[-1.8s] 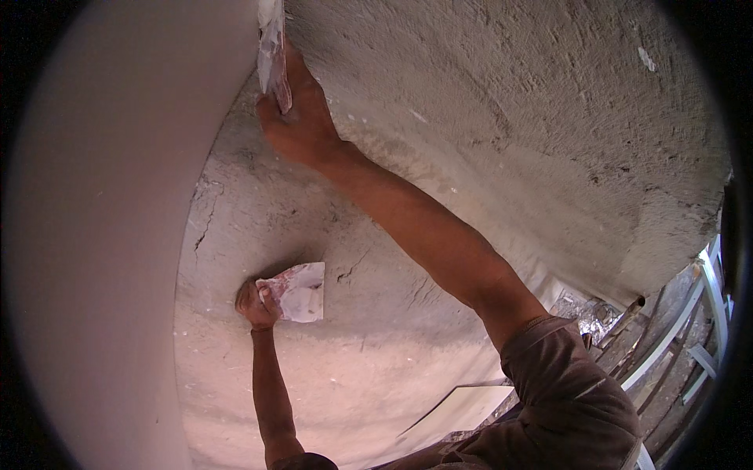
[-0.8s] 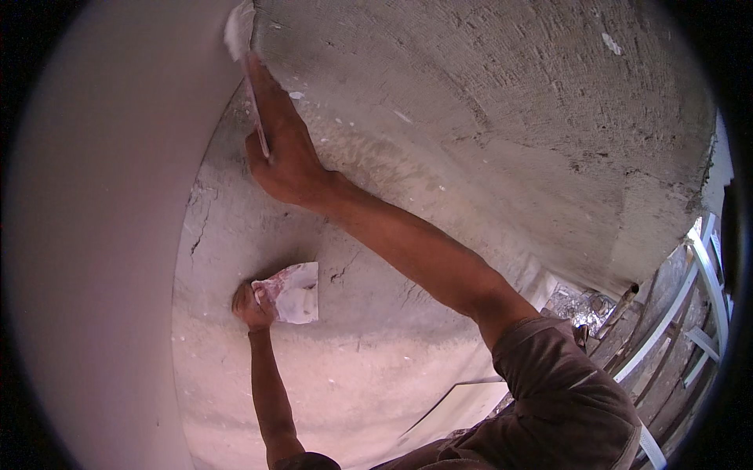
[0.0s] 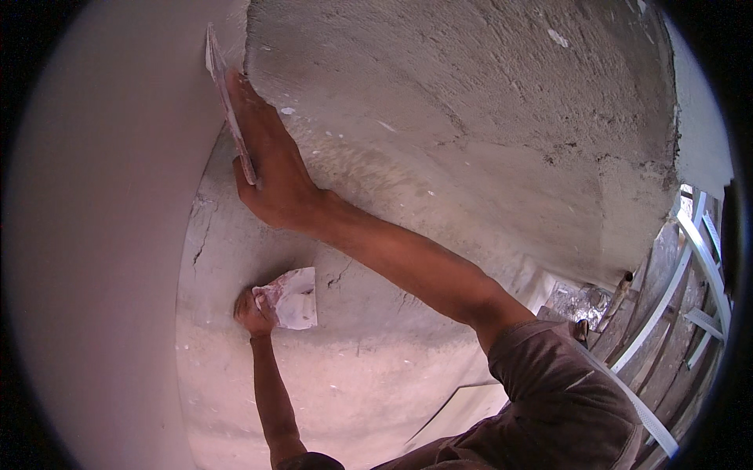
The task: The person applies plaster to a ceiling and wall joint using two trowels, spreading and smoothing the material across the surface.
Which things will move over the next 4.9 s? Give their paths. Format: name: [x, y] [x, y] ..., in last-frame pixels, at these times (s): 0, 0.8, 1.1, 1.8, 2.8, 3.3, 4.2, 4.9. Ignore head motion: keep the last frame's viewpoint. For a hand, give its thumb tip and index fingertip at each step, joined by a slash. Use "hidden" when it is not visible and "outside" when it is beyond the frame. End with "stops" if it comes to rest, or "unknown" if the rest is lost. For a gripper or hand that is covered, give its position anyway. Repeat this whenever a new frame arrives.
wide red plastering trowel: [228, 101] [211, 98] [228, 15] outside [187, 41] hidden [386, 284] [342, 284]
smaller plaster-coated red trowel: [288, 300] [289, 298] [294, 291] [292, 290] [289, 298] [293, 290] stops
left hand: [261, 293]/[257, 295] [262, 292]/[258, 291] [266, 285]/[263, 283] [264, 286]/[261, 285] [261, 290]/[257, 287] [265, 285]/[260, 280] [269, 277]/[262, 276] [270, 278]/[261, 286]
right hand: [249, 145]/[246, 73] [227, 147]/[242, 46] [217, 81]/outside [216, 97]/outside [206, 151]/outside unknown

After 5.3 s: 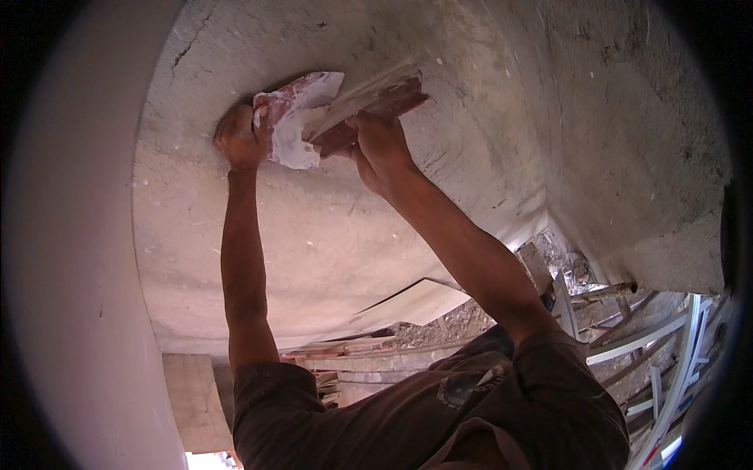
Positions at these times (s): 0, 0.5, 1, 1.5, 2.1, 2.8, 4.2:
wide red plastering trowel: [365, 109] [400, 37] outside outside outside outside hidden
right hand: [349, 117]/[337, 112] [373, 61]/[362, 52] outside unknown

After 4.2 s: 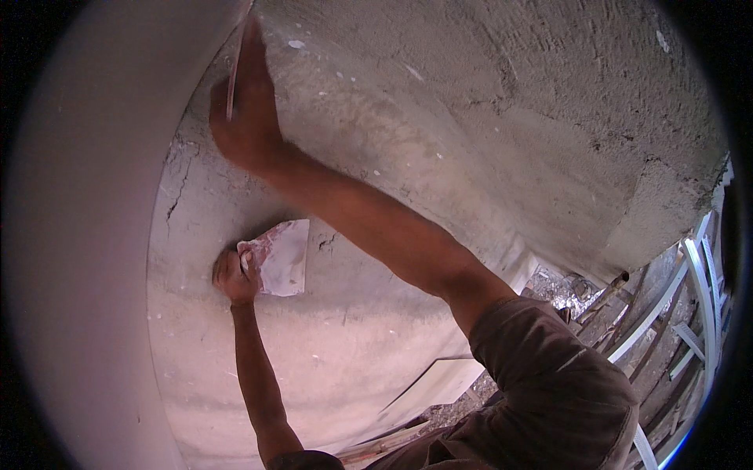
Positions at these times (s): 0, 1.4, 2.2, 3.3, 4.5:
wide red plastering trowel: [238, 56] [254, 32] [241, 31] [610, 343] [622, 412]
smaller plaster-coated red trowel: [278, 258] [280, 253] [277, 260] [287, 244] [568, 380]
left hand: [248, 248]/[241, 256] [251, 244]/[244, 249] [249, 250]/[241, 256] [251, 228]/[240, 219] [562, 371]/[575, 372]
right hand: [220, 85]/[250, 22] [235, 65]/[261, 15] [218, 60]/[258, 13] [599, 368]/[596, 360] [609, 423]/[629, 400]

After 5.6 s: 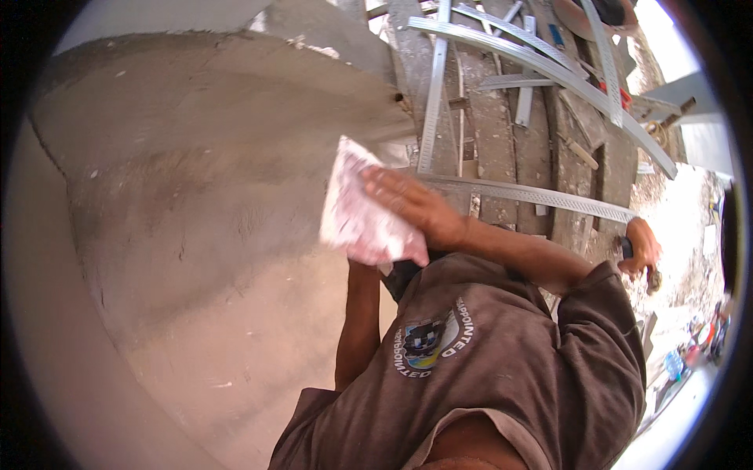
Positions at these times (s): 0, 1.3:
wide red plastering trowel: [367, 209] [628, 234]
left hand: [345, 201]/[362, 190] [473, 188]/[474, 195]
right hand: [391, 225]/[372, 183] [629, 249]/[628, 242]

